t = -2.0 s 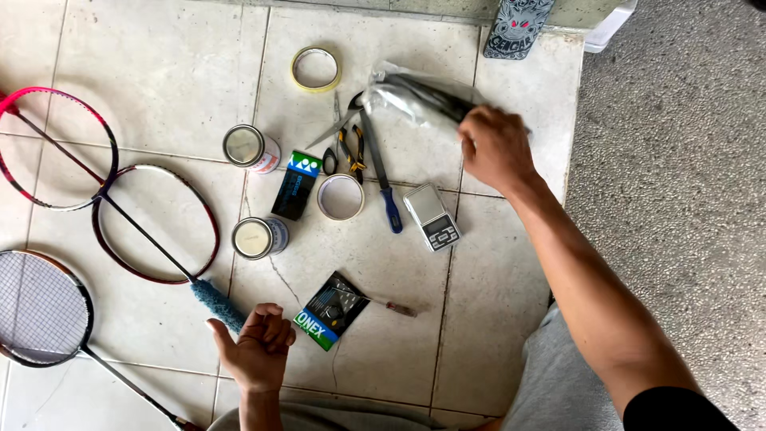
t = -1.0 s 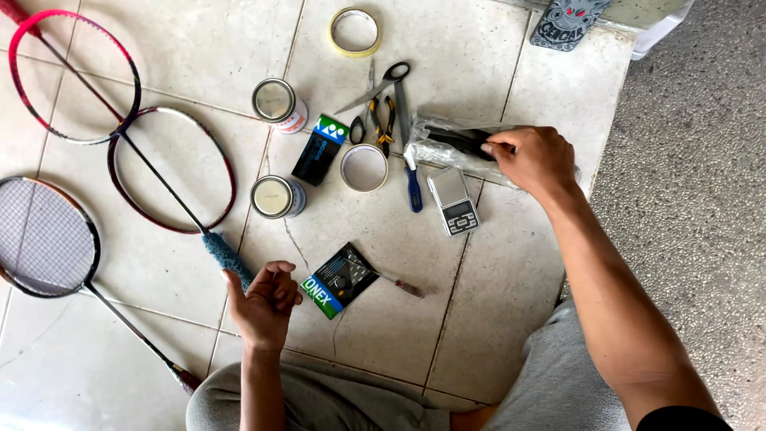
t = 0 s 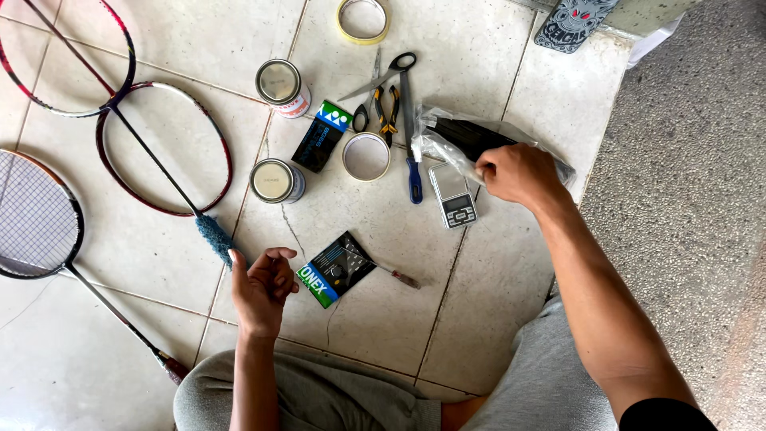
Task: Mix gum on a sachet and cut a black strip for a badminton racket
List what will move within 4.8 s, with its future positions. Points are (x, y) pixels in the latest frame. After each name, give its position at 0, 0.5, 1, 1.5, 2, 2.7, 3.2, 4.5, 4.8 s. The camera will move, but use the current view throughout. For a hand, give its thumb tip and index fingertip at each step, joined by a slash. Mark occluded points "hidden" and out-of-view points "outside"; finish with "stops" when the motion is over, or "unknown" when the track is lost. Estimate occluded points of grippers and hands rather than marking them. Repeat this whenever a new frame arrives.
clear plastic bag of black strips: (488, 147) (493, 149) (502, 127) (502, 140) (502, 142) (451, 165) stops
thin black strip: hidden hidden hidden hidden hidden (443, 118) (329, 276) (347, 311) (307, 380)
left hand: (230, 253)/(292, 254) (234, 252)/(294, 253) (233, 251)/(293, 251) (236, 250)/(294, 252) (236, 250)/(294, 251) (258, 267)/(288, 261) (328, 332)/(330, 308) (339, 357)/(346, 346) outside/(239, 378)
right hand: (487, 169)/(478, 164) (479, 164)/(487, 146) (513, 123)/(515, 117) (481, 156)/(477, 148) (485, 131)/(497, 124) (459, 147)/(461, 150) (342, 280)/(337, 280) (358, 267)/(354, 265) (329, 341)/(320, 343)

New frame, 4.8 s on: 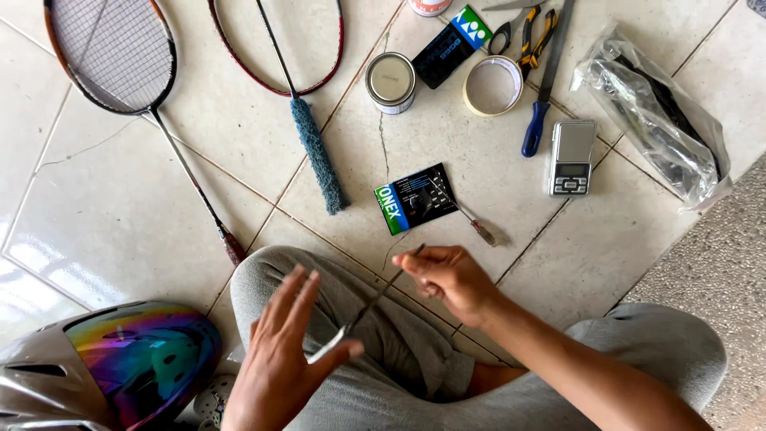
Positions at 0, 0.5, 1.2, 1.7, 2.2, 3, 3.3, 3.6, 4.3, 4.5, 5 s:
thin black strip: (377, 296) (331, 343) (333, 335) (394, 246) (388, 238) hidden hidden hidden (405, 246) stops
black-handled scissors: (509, 17) (509, 17) (509, 17) (509, 17) outside (410, 237) (396, 243) (408, 237) (427, 221) (445, 213) (453, 204)
left hand: (359, 346)/(317, 271) (381, 263)/(399, 270) (394, 268)/(395, 276) (392, 252)/(393, 258) (386, 243)/(388, 251) (382, 253)/(383, 254) (385, 243)/(388, 244) (391, 240)/(393, 240) (415, 246)/(415, 249) (412, 248)/(413, 253) (406, 247)/(410, 248)
right hand: (408, 266)/(396, 264) (400, 264)/(391, 261) (401, 262)/(394, 260) (449, 173)/(441, 184) (573, 2)/outside (443, 268)/(446, 252) (400, 270)/(409, 267) (423, 266)/(420, 253) (416, 250)/(439, 216) (417, 245)/(437, 217) (422, 239)/(443, 217)

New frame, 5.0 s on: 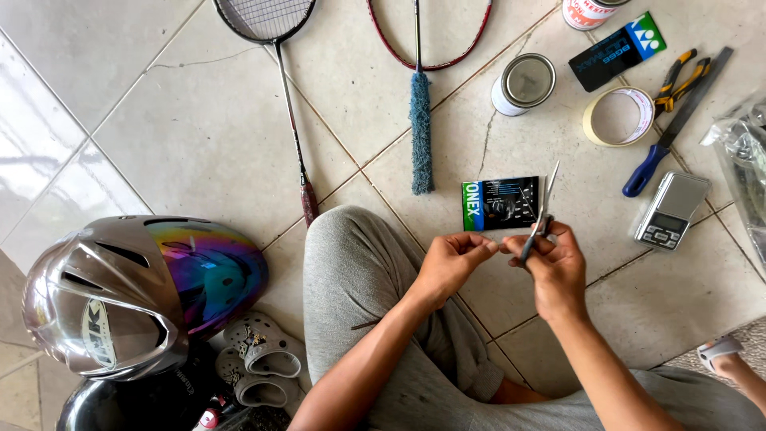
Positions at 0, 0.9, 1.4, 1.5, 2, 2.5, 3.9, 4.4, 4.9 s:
thin black strip: (496, 248) (411, 298) (366, 325) (365, 325) (375, 327) hidden hidden hidden hidden
black-handled scissors: (541, 218) (534, 236) (550, 218) (550, 220) (559, 224) (565, 228) (590, 242) (595, 209) (586, 197)
left hand: (496, 244)/(497, 247) (477, 228)/(478, 229) (470, 223)/(470, 231) (469, 222)/(471, 230) (491, 224)/(488, 232) (497, 212)/(497, 224) (467, 200)/(468, 202) (445, 203)/(446, 206) (497, 247)/(493, 236)
right hand: (511, 242)/(536, 228) (535, 260)/(536, 250) (549, 248)/(551, 236) (547, 254)/(551, 242) (554, 262)/(560, 257) (565, 268)/(578, 266) (584, 284)/(600, 283) (594, 237)/(609, 242) (585, 226)/(607, 220)

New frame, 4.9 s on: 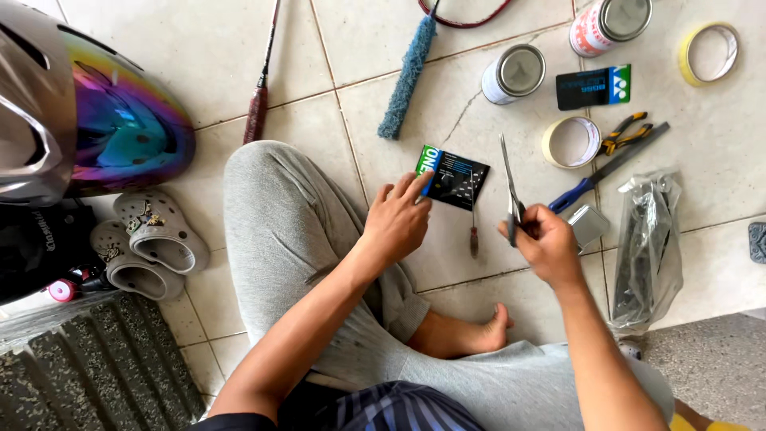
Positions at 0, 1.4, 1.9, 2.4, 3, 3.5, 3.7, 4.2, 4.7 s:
black-handled scissors: (512, 198) (457, 198) (433, 219) (427, 216) (429, 216) stops
black and green sachet with YONEX lettering: (452, 177) (410, 168) stops
left hand: (423, 219)/(423, 208) (403, 179)/(407, 184) (407, 184)/(409, 188) stops
right hand: (501, 227)/(519, 228) (455, 227)/(469, 225) (436, 252)/(451, 243) (429, 249)/(446, 241) (433, 246)/(453, 243) (435, 246)/(453, 242) (441, 248)/(460, 245) stops

